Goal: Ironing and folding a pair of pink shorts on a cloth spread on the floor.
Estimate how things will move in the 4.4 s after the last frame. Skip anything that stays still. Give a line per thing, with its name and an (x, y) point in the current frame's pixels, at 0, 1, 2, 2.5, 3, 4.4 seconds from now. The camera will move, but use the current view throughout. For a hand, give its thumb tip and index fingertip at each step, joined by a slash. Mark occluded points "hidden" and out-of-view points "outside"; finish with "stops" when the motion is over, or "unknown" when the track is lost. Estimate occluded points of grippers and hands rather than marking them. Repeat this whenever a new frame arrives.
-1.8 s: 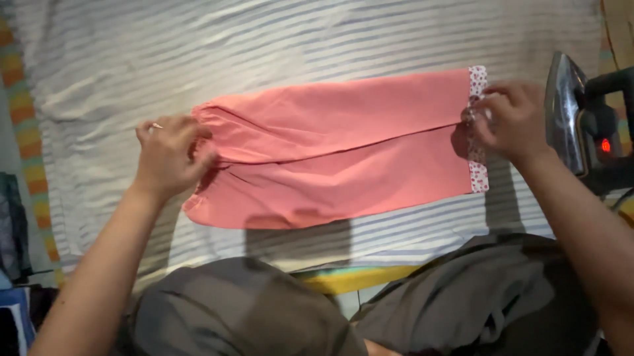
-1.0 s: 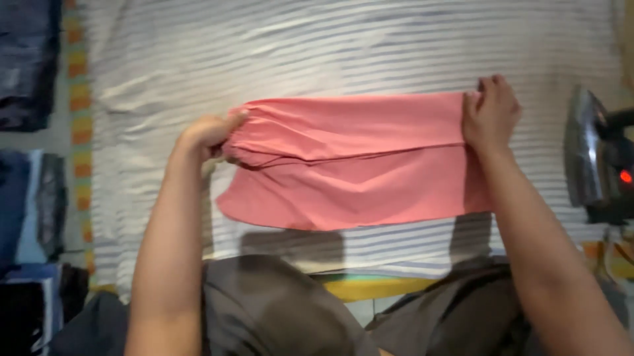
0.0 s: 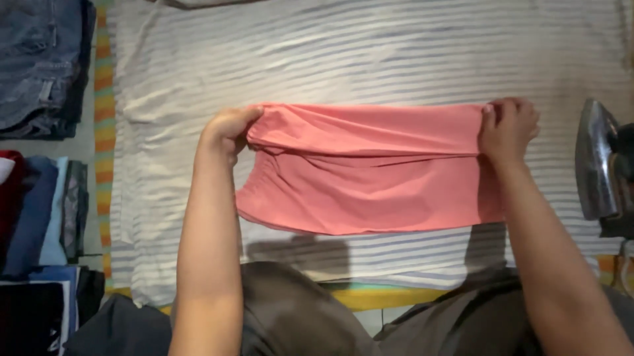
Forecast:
pink shorts with floral trim: (371, 168) (391, 144) (400, 130) (396, 140) (401, 120) (341, 109)
left hand: (257, 106)/(263, 113) (234, 104)/(244, 95) (568, 82)/(542, 63) (303, 126)/(314, 108) unknown
right hand: (489, 110)/(495, 105) (514, 116)/(516, 96) outside (527, 127)/(532, 101) (532, 25)/(535, 29) outside

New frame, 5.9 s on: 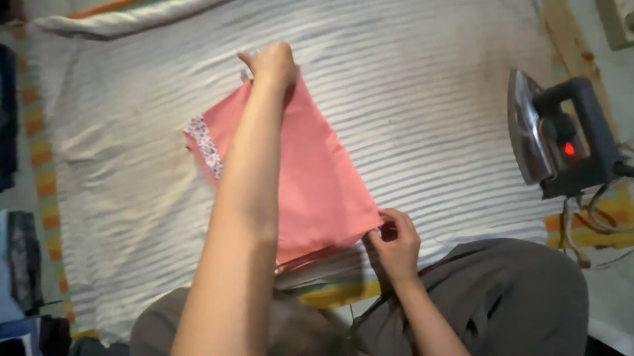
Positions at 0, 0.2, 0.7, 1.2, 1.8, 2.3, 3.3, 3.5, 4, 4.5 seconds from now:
pink shorts with floral trim: (297, 173) (297, 164) (290, 161) (285, 180) (285, 180) (285, 180) (288, 165) (303, 169) (287, 184) (304, 186)
dark electric iron: (560, 133) (560, 133) (560, 133) (548, 140) (287, 135) (252, 195) (496, 117) stops
left hand: (291, 60)/(284, 58) (279, 39)/(275, 39) (302, 84)/(297, 62) (206, 207)/(178, 182) (251, 192)/(214, 165) (220, 199)/(226, 212) (272, 247)/(262, 246) (273, 257)/(255, 257) (275, 239)/(265, 237) (374, 239)/(372, 220)
right hand: (377, 224)/(383, 212) (385, 223)/(389, 220) (329, 218)/(339, 183) (555, 125)/(578, 101) (290, 109)/(287, 70) (260, 174)/(246, 133) (550, 167)/(550, 158) outside (381, 216)/(398, 198) (411, 195)/(405, 195)

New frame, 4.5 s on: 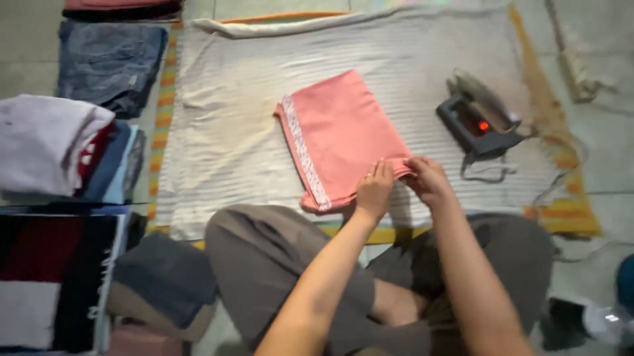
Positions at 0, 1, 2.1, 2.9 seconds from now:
pink shorts with floral trim: (342, 140) (255, 20) outside (168, 6)
left hand: (388, 178)/(389, 157) (179, 4)/outside (253, 107)/(237, 99) (251, 104)/(235, 97)
right hand: (416, 157)/(412, 158) (362, 57)/(334, 59) outside (211, 23)/(219, 25)

